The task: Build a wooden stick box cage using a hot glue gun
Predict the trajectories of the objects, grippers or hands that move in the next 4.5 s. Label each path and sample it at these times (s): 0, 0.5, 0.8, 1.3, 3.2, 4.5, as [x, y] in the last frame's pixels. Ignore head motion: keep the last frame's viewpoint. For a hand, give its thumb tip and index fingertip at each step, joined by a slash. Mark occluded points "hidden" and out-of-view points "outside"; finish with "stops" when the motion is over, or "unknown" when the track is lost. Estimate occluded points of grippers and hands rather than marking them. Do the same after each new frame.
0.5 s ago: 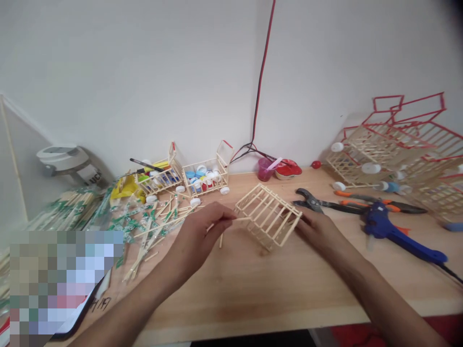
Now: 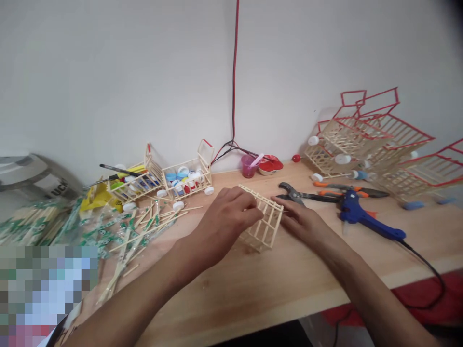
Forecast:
blue hot glue gun: [358, 212] [358, 212] [358, 212] [358, 212] hidden [345, 233]
left hand: [259, 218]/[261, 220] [260, 224]/[261, 226] [254, 212]/[262, 211] [229, 200]/[233, 202] [251, 209]/[252, 211] [245, 211]/[256, 213]
right hand: [277, 215]/[269, 200] [282, 215]/[276, 200] [285, 214]/[280, 199] [290, 224]/[285, 221] unknown

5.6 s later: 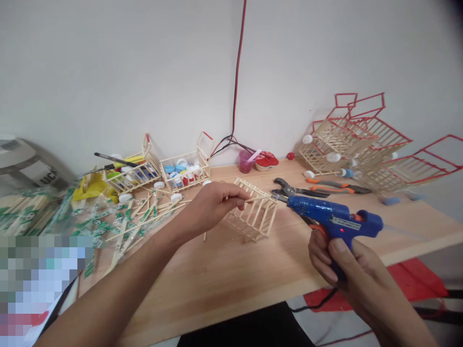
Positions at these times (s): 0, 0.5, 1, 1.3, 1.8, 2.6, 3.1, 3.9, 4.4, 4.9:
blue hot glue gun: [333, 220] [330, 221] [329, 211] [322, 210] [316, 210] [316, 210] [317, 210] [333, 225] [346, 238] [338, 239]
left hand: [243, 201]/[253, 202] [245, 200]/[254, 203] [247, 212]/[250, 216] [244, 210]/[247, 213] [247, 213]/[249, 214] [247, 213]/[250, 214] [278, 269]/[280, 248] [221, 198]/[226, 195] [241, 232]/[258, 222] [250, 242]/[257, 225]
right hand: [325, 234]/[321, 257] [321, 239]/[310, 248] [323, 220]/[311, 225] [317, 219]/[306, 225] [311, 218]/[301, 224] stops

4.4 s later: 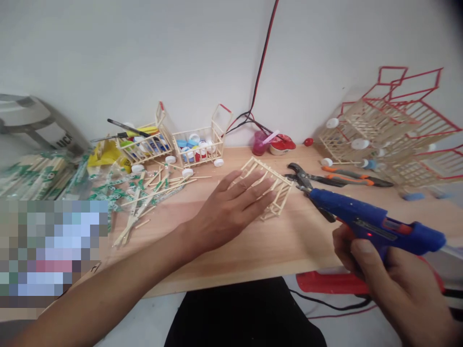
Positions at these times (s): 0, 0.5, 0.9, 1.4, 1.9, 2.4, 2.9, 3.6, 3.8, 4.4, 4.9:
blue hot glue gun: [367, 221] [356, 222] [344, 224] [330, 237] [325, 240] [320, 243] [320, 244] [315, 242] [321, 245] [354, 223] [337, 194]
left hand: [255, 206]/[274, 197] [262, 218]/[270, 202] [263, 217]/[270, 202] [262, 215]/[271, 202] [261, 214]/[271, 202] [261, 215]/[271, 203] [262, 215]/[271, 202] [261, 214]/[270, 203] [260, 214]/[270, 202] [252, 208]/[270, 198] [237, 182]/[245, 180]
right hand: [346, 238]/[331, 241] [338, 244]/[325, 243] [331, 244]/[321, 246] [324, 255]/[321, 249] [319, 256]/[318, 244] [317, 255]/[314, 250] [314, 256]/[317, 252] [311, 254]/[314, 251] [315, 256]/[318, 253] [337, 239]/[345, 265] [331, 210]/[330, 226]

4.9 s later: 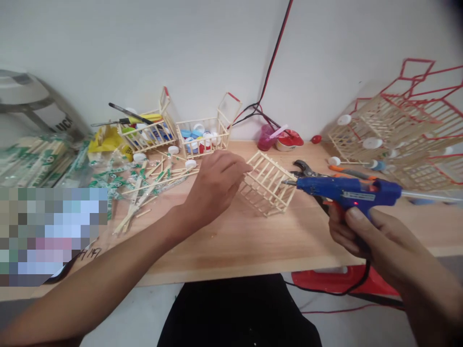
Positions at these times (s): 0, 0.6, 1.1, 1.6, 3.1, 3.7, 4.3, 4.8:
blue hot glue gun: [349, 193] [316, 170] [297, 162] [293, 163] [294, 163] [295, 163] stops
left hand: [244, 175]/[252, 173] [245, 173]/[249, 167] [244, 171]/[247, 170] [247, 171]/[248, 173] [244, 173]/[243, 177] [243, 173]/[243, 177] [245, 171]/[245, 175] [246, 171]/[246, 173]
right hand: [341, 209]/[337, 225] [318, 178]/[315, 197] [298, 168]/[302, 187] [294, 170]/[299, 187] [295, 174]/[310, 191] [298, 174]/[313, 191] [300, 176]/[316, 194] [302, 175]/[314, 194]

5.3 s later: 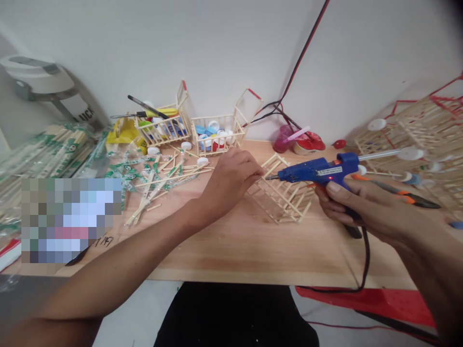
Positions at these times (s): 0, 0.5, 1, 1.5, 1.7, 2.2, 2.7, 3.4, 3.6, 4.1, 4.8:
wooden stick cage: [282, 191] [284, 189] [292, 189] [289, 189] stops
blue hot glue gun: [323, 172] [364, 163] [374, 183] [346, 192] [343, 191] [338, 189] [334, 188] [334, 189] [334, 189] [338, 189] [350, 189]
left hand: [262, 174]/[263, 176] [256, 171]/[267, 173] [265, 193]/[286, 188] [260, 198]/[283, 190] [260, 197]/[282, 188] [261, 197]/[278, 189] [261, 197]/[276, 188] stops
right hand: [326, 186]/[334, 206] [368, 175]/[352, 197] [381, 196]/[359, 215] [345, 205]/[341, 225] [343, 204]/[343, 226] [338, 199]/[338, 222] [334, 200]/[339, 224] [335, 202]/[345, 226] [336, 202]/[344, 225] [338, 203]/[347, 227] [353, 201]/[345, 224]

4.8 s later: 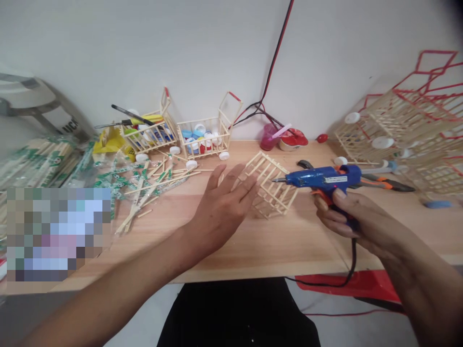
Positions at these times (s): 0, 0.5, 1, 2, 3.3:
blue hot glue gun: [327, 180] [365, 190] [358, 196] [363, 197] [383, 205]
left hand: [245, 195]/[257, 187] [240, 195]/[260, 187] [238, 195]/[258, 186] [242, 190]/[254, 180] [269, 216]/[278, 199]
right hand: [329, 191]/[326, 213] [369, 199]/[347, 213] [363, 208]/[334, 221] [366, 209]/[339, 220] [385, 215]/[357, 226]

